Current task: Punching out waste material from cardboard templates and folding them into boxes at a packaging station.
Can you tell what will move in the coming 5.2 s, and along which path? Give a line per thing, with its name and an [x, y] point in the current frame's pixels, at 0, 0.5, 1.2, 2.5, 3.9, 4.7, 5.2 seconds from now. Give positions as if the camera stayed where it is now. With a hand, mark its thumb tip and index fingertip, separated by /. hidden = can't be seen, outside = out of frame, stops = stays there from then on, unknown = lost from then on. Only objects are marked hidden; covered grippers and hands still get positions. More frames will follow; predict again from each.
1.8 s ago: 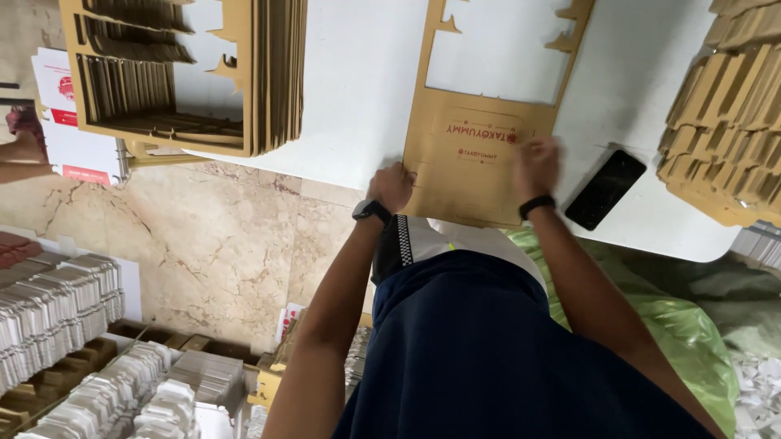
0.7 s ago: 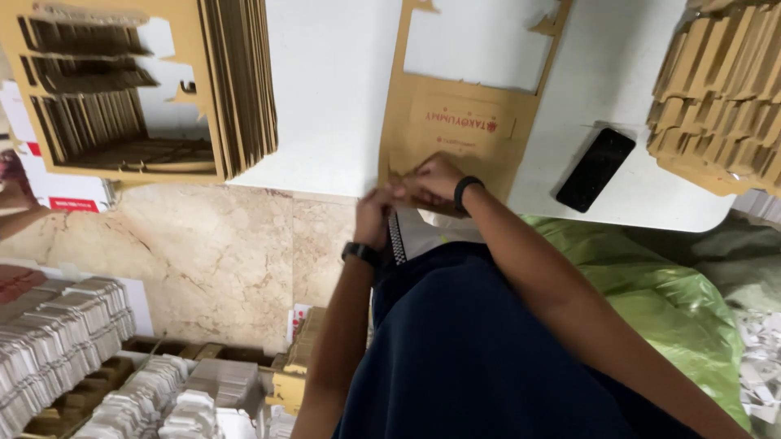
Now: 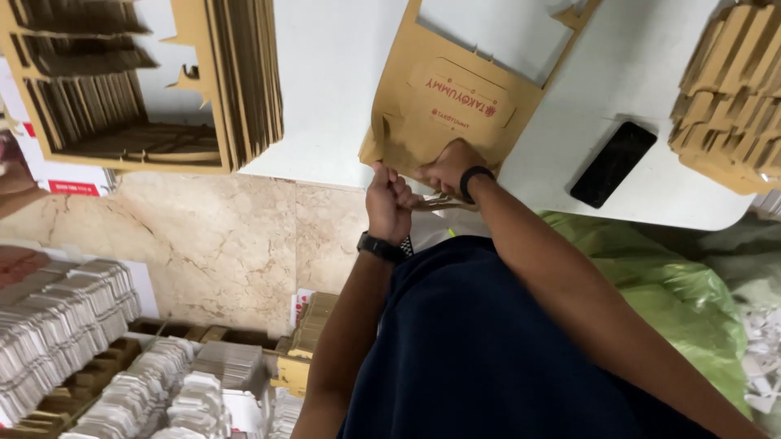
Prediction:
brown cardboard cut-out frames: [478, 61] [468, 66] [463, 69] [441, 93] [452, 103] [442, 97] [442, 95]
brown Takoyummy box blanks: [445, 132] [442, 134] [436, 135] [411, 156] stops
left hand: [374, 160]/[392, 176] [368, 164]/[380, 164] [448, 193]/[478, 151] [414, 205]/[442, 169] [419, 212]/[448, 173] [432, 212]/[455, 158] [416, 147]/[416, 118]
right hand: [416, 173]/[431, 184] [492, 176]/[493, 195] [477, 196]/[448, 192] [459, 218]/[420, 194] [446, 216]/[448, 205] [428, 219]/[436, 217] [447, 223]/[457, 216]

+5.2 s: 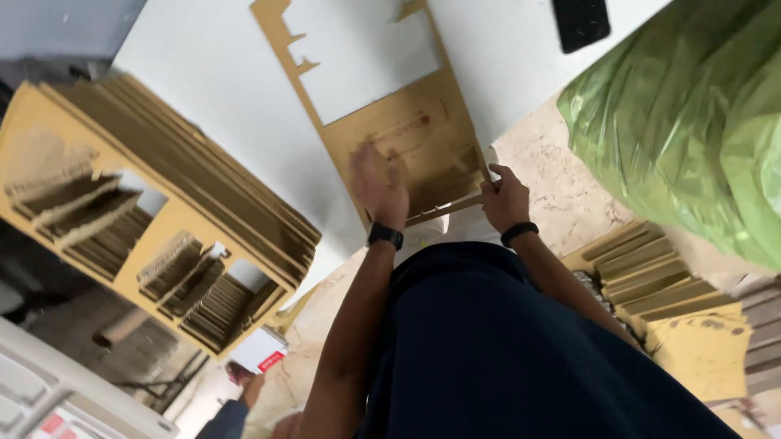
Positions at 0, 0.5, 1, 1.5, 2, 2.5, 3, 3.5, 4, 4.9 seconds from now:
brown cardboard cut-out frames: [384, 104] [397, 100] [399, 89] [400, 87] [410, 86] [392, 90] [387, 85] [389, 90] [395, 85] [397, 84]
brown Takoyummy box blanks: [411, 162] [424, 161] [421, 150] [421, 147] [424, 148] [417, 149] stops
left hand: [395, 159]/[373, 141] [358, 150]/[342, 149] [359, 144]/[358, 147] [363, 150]/[357, 160] [362, 132]/[359, 146] [354, 147]/[341, 152] [356, 168]/[345, 151] [366, 180]/[356, 177] [371, 165]/[360, 167] [362, 155]/[344, 134]
right hand: [484, 184]/[490, 170] [501, 165]/[506, 162] [447, 149]/[453, 135] [386, 149]/[398, 158] [382, 150]/[401, 161] [359, 136]/[378, 154] [352, 161]/[377, 177] [399, 183]/[406, 180] [393, 178]/[401, 186] [389, 179]/[392, 177]

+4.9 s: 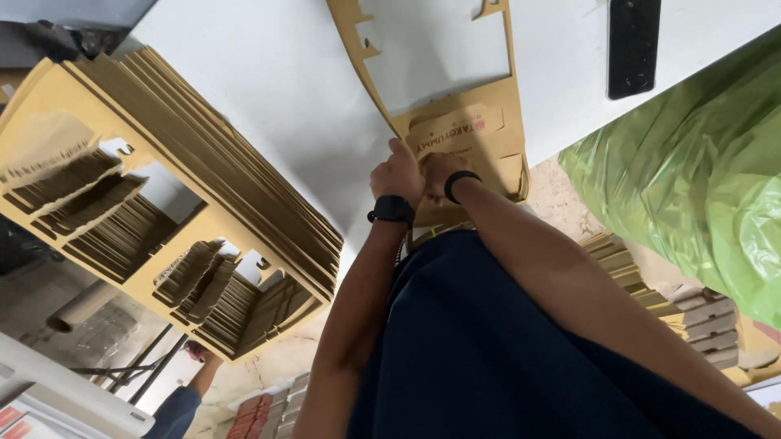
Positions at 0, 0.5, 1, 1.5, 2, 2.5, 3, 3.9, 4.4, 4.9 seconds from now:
brown cardboard cut-out frames: [454, 104] [443, 103] [437, 105] [432, 106] [439, 108] [434, 102] [442, 103] [437, 100] [431, 96] [437, 100]
brown Takoyummy box blanks: [464, 166] [457, 167] [455, 164] [453, 165] [454, 169] [449, 167] [455, 171] [447, 167] stops
left hand: [413, 172]/[394, 148] [398, 168]/[376, 157] [396, 173]/[382, 172] [395, 174]/[362, 173] [497, 118]/[415, 116] [494, 115]/[412, 114] [495, 118]/[408, 117] [510, 130]/[423, 118] [502, 126]/[420, 112] [492, 141]/[427, 113]
right hand: [428, 194]/[430, 192] [432, 168]/[446, 175] [490, 111]/[515, 107] [501, 104]/[509, 96] [503, 113]/[509, 105] [483, 111]/[504, 108] [501, 121]/[516, 117] [511, 146]/[521, 135] [511, 149]/[513, 144] [503, 152]/[504, 163]

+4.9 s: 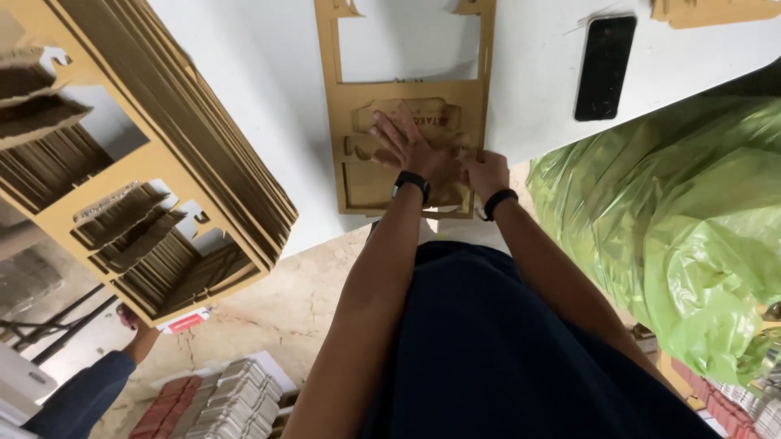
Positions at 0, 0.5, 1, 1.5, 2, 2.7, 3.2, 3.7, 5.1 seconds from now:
brown cardboard cut-out frames: [409, 90] [406, 86] [407, 90] [407, 83] [421, 71] [408, 73] [420, 55] [436, 68] outside
brown Takoyummy box blanks: [405, 155] [405, 155] [400, 158] [394, 161] [415, 154] [406, 138] [408, 117] [412, 119] [433, 133]
left hand: [455, 141]/[397, 101] [452, 149]/[396, 99] [442, 123]/[395, 99] [445, 125]/[396, 101] [383, 116]/[365, 82] [353, 113]/[334, 77] [351, 108]/[332, 64] [375, 108]/[359, 51] [581, 350]/[755, 375]
right hand: [464, 154]/[463, 165] [475, 135]/[476, 153] [456, 123]/[471, 128] [467, 112]/[464, 126] [479, 98]/[470, 113] [470, 109]/[473, 105] [499, 99]/[502, 91] [530, 84]/[560, 40] [676, 174]/[543, 177]

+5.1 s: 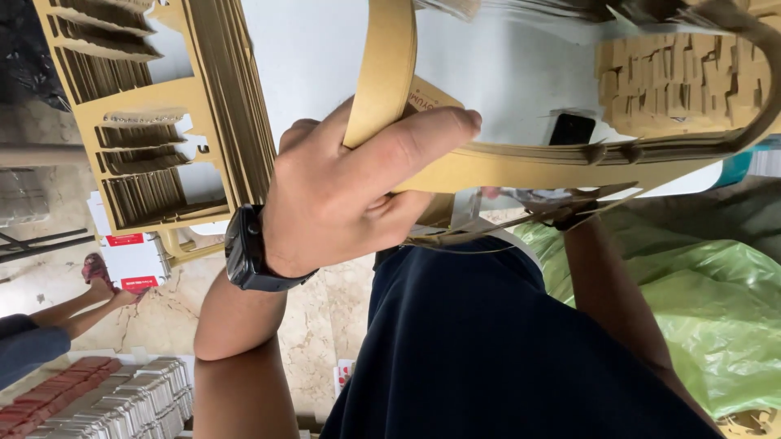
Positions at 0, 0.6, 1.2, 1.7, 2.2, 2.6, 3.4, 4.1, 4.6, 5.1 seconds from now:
brown cardboard cut-out frames: [537, 167] [521, 142] [453, 132] [156, 82] outside outside outside [165, 97] [145, 95] [145, 95]
brown Takoyummy box blanks: [433, 152] [433, 152] [433, 152] [433, 152] [433, 152] [433, 152] [433, 152] [433, 152] [299, 135] [403, 156]
left hand: [398, 145]/[463, 127] [371, 133]/[416, 102] [345, 148]/[365, 123] [69, 153]/outside outside outside outside [139, 131]/[124, 102] [63, 123]/[0, 85] [300, 209]/[307, 185]
right hand: [557, 181]/[477, 184] [516, 167]/[505, 177] [495, 151]/[560, 66] [280, 67]/[256, 18] [88, 133]/[51, 58] [39, 83]/outside [36, 46]/outside [189, 119]/[200, 75] [296, 148]/[304, 132] [451, 208]/[471, 212]

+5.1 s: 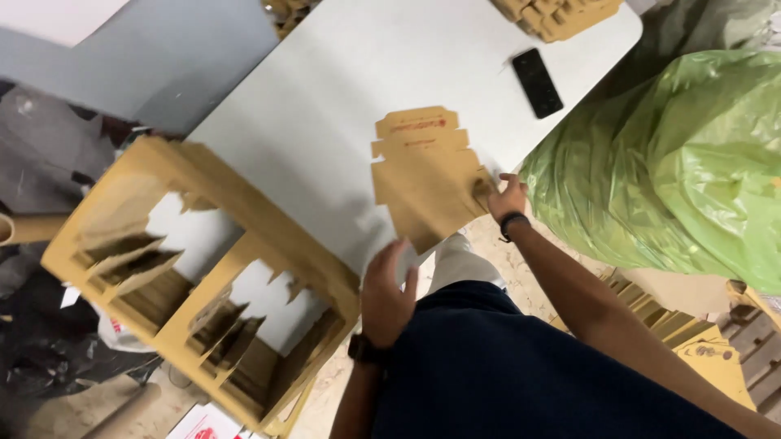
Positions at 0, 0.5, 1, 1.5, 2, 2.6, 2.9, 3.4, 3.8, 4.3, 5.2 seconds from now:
brown Takoyummy box blanks: [427, 174] [433, 196] [446, 202] [441, 176] [457, 168] [437, 162] [432, 168] [426, 172] [431, 179] stops
left hand: [407, 261]/[399, 237] [443, 224]/[417, 214] [437, 217]/[415, 226] [427, 197]/[389, 186] [417, 201]/[405, 200] [403, 227]/[379, 216] [351, 322]/[316, 308] [334, 329]/[327, 326] [324, 332]/[316, 327] [336, 327]/[333, 328] [314, 344]/[293, 334]
right hand: [485, 187]/[500, 179] [484, 178]/[496, 168] [493, 182]/[488, 173] [479, 160]/[481, 116] [482, 150]/[485, 137] [465, 155]/[474, 145] [469, 159]/[466, 137] [425, 214]/[416, 199] [351, 290]/[349, 285] [356, 287]/[354, 283] [323, 301]/[332, 289]

